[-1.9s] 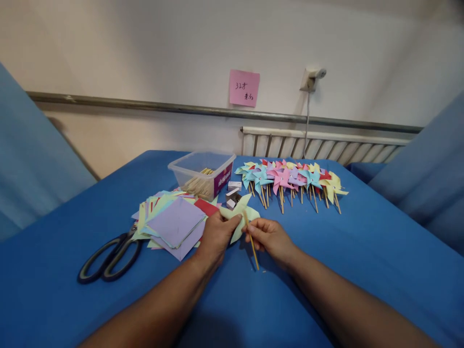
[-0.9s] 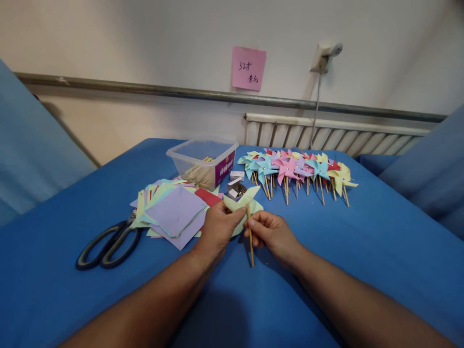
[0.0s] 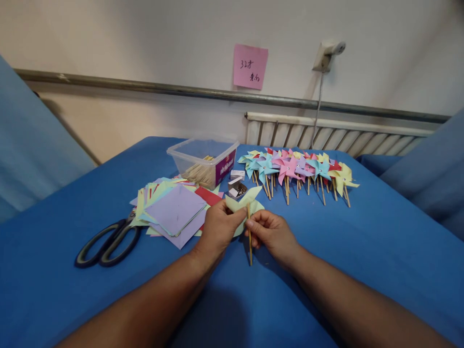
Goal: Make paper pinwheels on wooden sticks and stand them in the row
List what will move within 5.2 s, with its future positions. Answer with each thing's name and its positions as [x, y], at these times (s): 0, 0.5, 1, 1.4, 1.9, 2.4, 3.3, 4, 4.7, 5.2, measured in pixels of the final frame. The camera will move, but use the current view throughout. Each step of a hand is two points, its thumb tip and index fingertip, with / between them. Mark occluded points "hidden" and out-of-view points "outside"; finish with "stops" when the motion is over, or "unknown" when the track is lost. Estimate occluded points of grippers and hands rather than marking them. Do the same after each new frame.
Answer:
pale green paper pinwheel on a wooden stick: [245, 206] [244, 205] [244, 205] [245, 204] [245, 205] [247, 203] [259, 198] [250, 205] [247, 208] [247, 208]
left hand: [249, 209]/[243, 213] [249, 206]/[243, 210] [248, 209]/[244, 210] [249, 209]/[245, 209] [249, 210]/[244, 208] [251, 210]/[245, 205] [241, 197]/[241, 191] [248, 203]/[247, 202] stops
right hand: [246, 220]/[251, 229] [246, 220]/[251, 229] [245, 223]/[251, 228] [245, 223]/[252, 229] [245, 221]/[254, 228] [247, 221]/[255, 230] [254, 209]/[258, 221] [245, 219]/[247, 225] [252, 214]/[255, 214] [254, 211]/[257, 217]

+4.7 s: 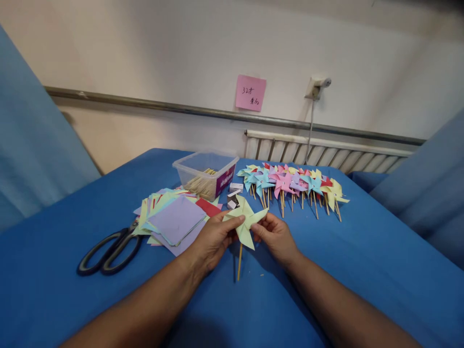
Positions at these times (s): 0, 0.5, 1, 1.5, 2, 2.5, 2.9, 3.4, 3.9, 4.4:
pale green paper pinwheel on a wooden stick: [246, 219] [246, 220] [247, 220] [245, 224] [251, 230] [246, 218] [245, 221] [247, 217] [253, 221] [253, 222]
left hand: [247, 217]/[246, 214] [248, 218]/[248, 214] [250, 220]/[248, 217] [252, 222]/[246, 222] [259, 229]/[251, 230] [250, 220]/[245, 217] [249, 222]/[245, 220] [251, 222]/[244, 223] [248, 216]/[252, 220] [251, 220]/[250, 225]
right hand: [251, 225]/[253, 225] [253, 222]/[255, 228] [258, 217]/[259, 219] [256, 224]/[247, 212] [258, 218]/[256, 222] [249, 232]/[259, 208] [246, 235]/[250, 211] [251, 224]/[262, 207] [255, 221]/[261, 211] [255, 223]/[258, 212]

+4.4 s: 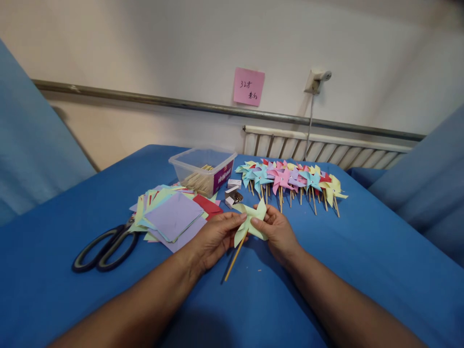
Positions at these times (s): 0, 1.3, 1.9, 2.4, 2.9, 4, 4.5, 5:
pale green paper pinwheel on a wooden stick: [250, 218] [253, 215] [252, 215] [253, 216] [257, 213] [236, 205] stops
left hand: [248, 217]/[247, 221] [249, 218]/[246, 211] [245, 220]/[246, 209] [246, 220]/[250, 209] [253, 219]/[249, 214] [238, 204]/[235, 209] [237, 204]/[236, 207] [235, 202]/[233, 202]
right hand: [251, 219]/[256, 208] [253, 216]/[254, 207] [252, 217]/[252, 208] [252, 216]/[252, 208] [256, 214]/[259, 206] [233, 245]/[232, 235] [231, 238]/[230, 242] [232, 236]/[238, 233]

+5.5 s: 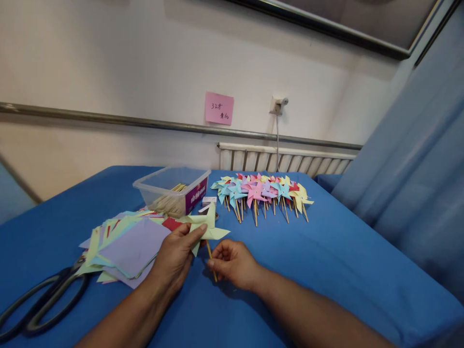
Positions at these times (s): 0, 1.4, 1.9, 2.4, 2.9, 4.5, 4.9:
pale green paper pinwheel on a wooden stick: [205, 227] [274, 195] stops
purple paper square with diagonal slits: [135, 246] [135, 246] [135, 246] [135, 246] [135, 246] [141, 222] [206, 226]
left hand: [208, 225]/[206, 226] [222, 240]/[221, 237] [222, 241]/[222, 239] [230, 258]/[229, 253] [216, 262]/[225, 256] [141, 215]/[138, 215] [203, 219]/[204, 217]
right hand: [202, 263]/[213, 262] [276, 213]/[274, 216] [275, 214]/[274, 217] [260, 216]/[265, 221] [213, 232]/[219, 250] [207, 243]/[211, 254] [237, 212]/[219, 223]

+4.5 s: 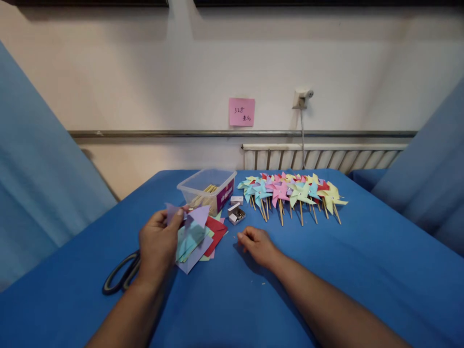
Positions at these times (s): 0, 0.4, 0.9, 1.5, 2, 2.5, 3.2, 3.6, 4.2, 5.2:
purple paper square with diagonal slits: [187, 216] [236, 221] [241, 218] [244, 223] [248, 222] [242, 234] [231, 225] [232, 223] [236, 223] [237, 223]
left hand: [186, 210]/[183, 209] [233, 214]/[234, 212] [240, 223]/[240, 218] [231, 226]/[241, 220] [234, 217]/[236, 215] [242, 227]/[243, 223] [233, 222]/[233, 216] [234, 221]/[235, 215] [242, 226]/[241, 224] [247, 231]/[243, 220]
right hand: [237, 235]/[241, 245] [262, 209]/[247, 218] [250, 221]/[251, 221] [264, 211]/[242, 222] [254, 217]/[250, 215] [246, 226]/[242, 226] [242, 245]/[232, 235] [240, 239]/[237, 238] [245, 231]/[246, 235] [247, 229]/[248, 234]

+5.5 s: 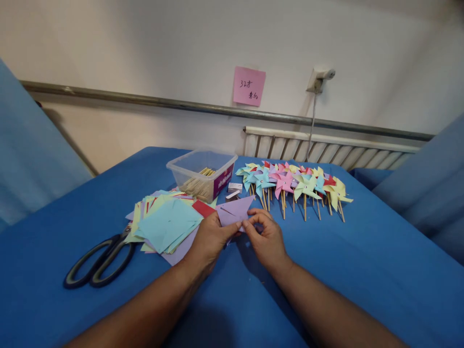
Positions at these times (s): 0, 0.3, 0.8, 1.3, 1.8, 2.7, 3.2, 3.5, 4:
purple paper square with diagonal slits: [235, 214] [235, 214] [243, 229] [246, 221] stops
left hand: [246, 222]/[242, 211] [244, 221]/[239, 213] [246, 231]/[245, 220] [246, 223]/[241, 214] [251, 224]/[252, 226] [249, 222]/[249, 229] [249, 223]/[249, 229] stops
right hand: [246, 222]/[246, 228] [244, 224]/[246, 230] [242, 228]/[247, 212] [248, 218]/[253, 211] [250, 217]/[253, 212] [252, 217]/[251, 210] stops

